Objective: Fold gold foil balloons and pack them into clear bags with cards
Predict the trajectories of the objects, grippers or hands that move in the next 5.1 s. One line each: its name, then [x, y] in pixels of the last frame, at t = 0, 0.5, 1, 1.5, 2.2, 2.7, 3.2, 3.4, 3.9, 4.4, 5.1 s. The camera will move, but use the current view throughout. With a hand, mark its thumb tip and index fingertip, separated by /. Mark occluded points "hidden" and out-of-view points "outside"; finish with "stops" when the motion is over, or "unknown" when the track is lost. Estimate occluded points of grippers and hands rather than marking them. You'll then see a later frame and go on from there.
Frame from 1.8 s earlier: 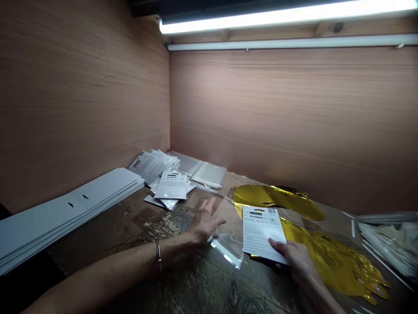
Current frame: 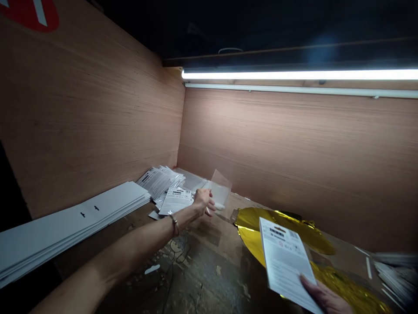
folded white printed card with gold balloon inside: hidden outside outside outside outside [239, 313] [233, 270] [240, 273] [236, 265] [236, 272] [234, 275]
clear plastic bag: [217, 191] [226, 265] [236, 272] [231, 259] [229, 256] [228, 259] [229, 246] [236, 254] [236, 265] [236, 273] [234, 277]
left hand: [210, 190]/[213, 196] [228, 255]/[224, 252] [231, 255]/[222, 253] [213, 251]/[210, 258] [217, 254]/[212, 266] [221, 249]/[217, 248] [228, 253]/[229, 250] [233, 255]/[233, 249] [233, 259]/[236, 260] outside/[239, 291] outside/[229, 283]

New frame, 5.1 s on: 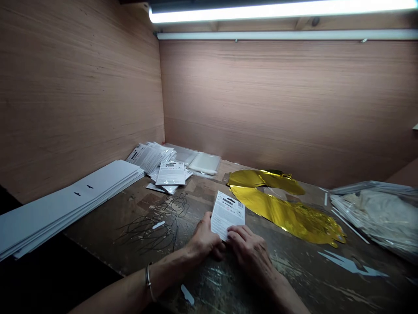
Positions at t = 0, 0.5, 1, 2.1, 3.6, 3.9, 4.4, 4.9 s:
thin white straw: hidden hidden hidden hidden hidden [289, 244] [271, 269] [252, 251]
left hand: [224, 242]/[223, 222] [218, 237]/[215, 239] [218, 239]/[215, 238] [217, 236]/[215, 240] [240, 241]/[243, 218] [238, 255]/[243, 222] [242, 246]/[243, 224] [242, 250]/[243, 222]
right hand: [232, 239]/[229, 240] [238, 248]/[226, 235] [237, 247]/[224, 232] [234, 249]/[225, 241] unknown

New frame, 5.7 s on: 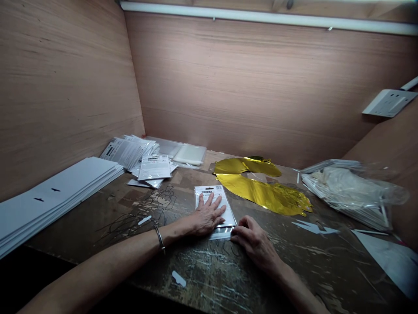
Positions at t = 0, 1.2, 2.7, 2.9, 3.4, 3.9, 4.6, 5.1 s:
folded white printed card with gold balloon inside: [214, 207] [218, 225] [192, 192] [161, 164] [159, 166] stops
clear plastic bag: [215, 210] [218, 225] [192, 192] [161, 164] [159, 166] stops
gold foil balloon: [257, 193] [257, 193] [257, 193] [257, 193] [254, 188] [240, 179] [244, 176] [240, 189]
left hand: [224, 220]/[227, 209] [228, 245]/[232, 228] [176, 207]/[186, 191] [148, 172]/[160, 164] [165, 175]/[167, 158] [214, 173]/[215, 173] [232, 166]/[229, 168] [226, 164]/[220, 167]

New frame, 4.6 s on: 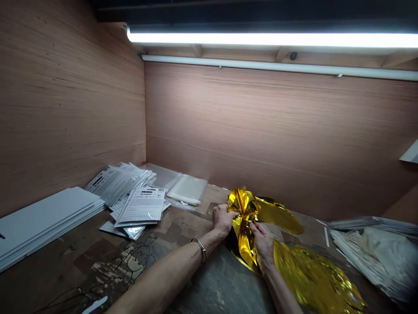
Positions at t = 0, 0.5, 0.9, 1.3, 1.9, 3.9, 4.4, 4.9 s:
gold foil balloon: [251, 229] [249, 269] hidden outside [185, 308] outside outside outside
left hand: [236, 214]/[231, 215] [227, 210]/[221, 212] [206, 244]/[204, 254] [172, 278]/[177, 266] [167, 252]/[174, 247] outside unknown

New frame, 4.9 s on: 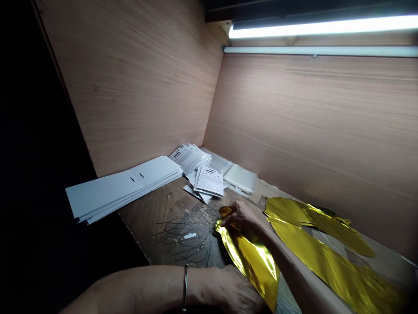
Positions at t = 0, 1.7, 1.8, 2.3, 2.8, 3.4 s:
gold foil balloon: [250, 255] [268, 260] [266, 260] [275, 279] stops
left hand: outside/[240, 312] [280, 303]/[294, 280] [278, 310]/[288, 287] [255, 279]/[258, 292] [257, 291]/[263, 301] [259, 286]/[276, 269]
right hand: [224, 221]/[230, 216] [276, 271]/[287, 282] [275, 269]/[289, 283] outside outside/[281, 302] [293, 295]/[284, 282]

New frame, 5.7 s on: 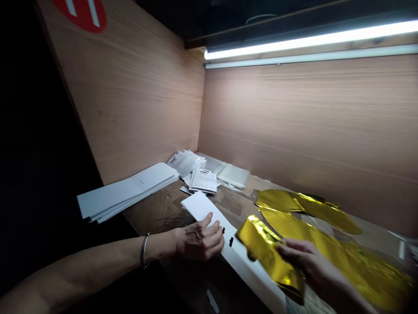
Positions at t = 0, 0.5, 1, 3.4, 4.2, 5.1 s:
gold foil balloon: [269, 254] [265, 273] hidden hidden hidden hidden
white fold-over printed card: [230, 242] [241, 238] [257, 262] hidden [297, 255] [300, 255]
clear plastic bag: hidden hidden hidden [262, 232] [254, 247] [246, 240]
left hand: [214, 242]/[225, 241] [227, 203]/[234, 206] [259, 300]/[262, 260] [266, 240]/[274, 233] [250, 235]/[241, 222] [249, 227]/[238, 225]
right hand: [280, 249]/[281, 259] [271, 264]/[279, 279] unknown

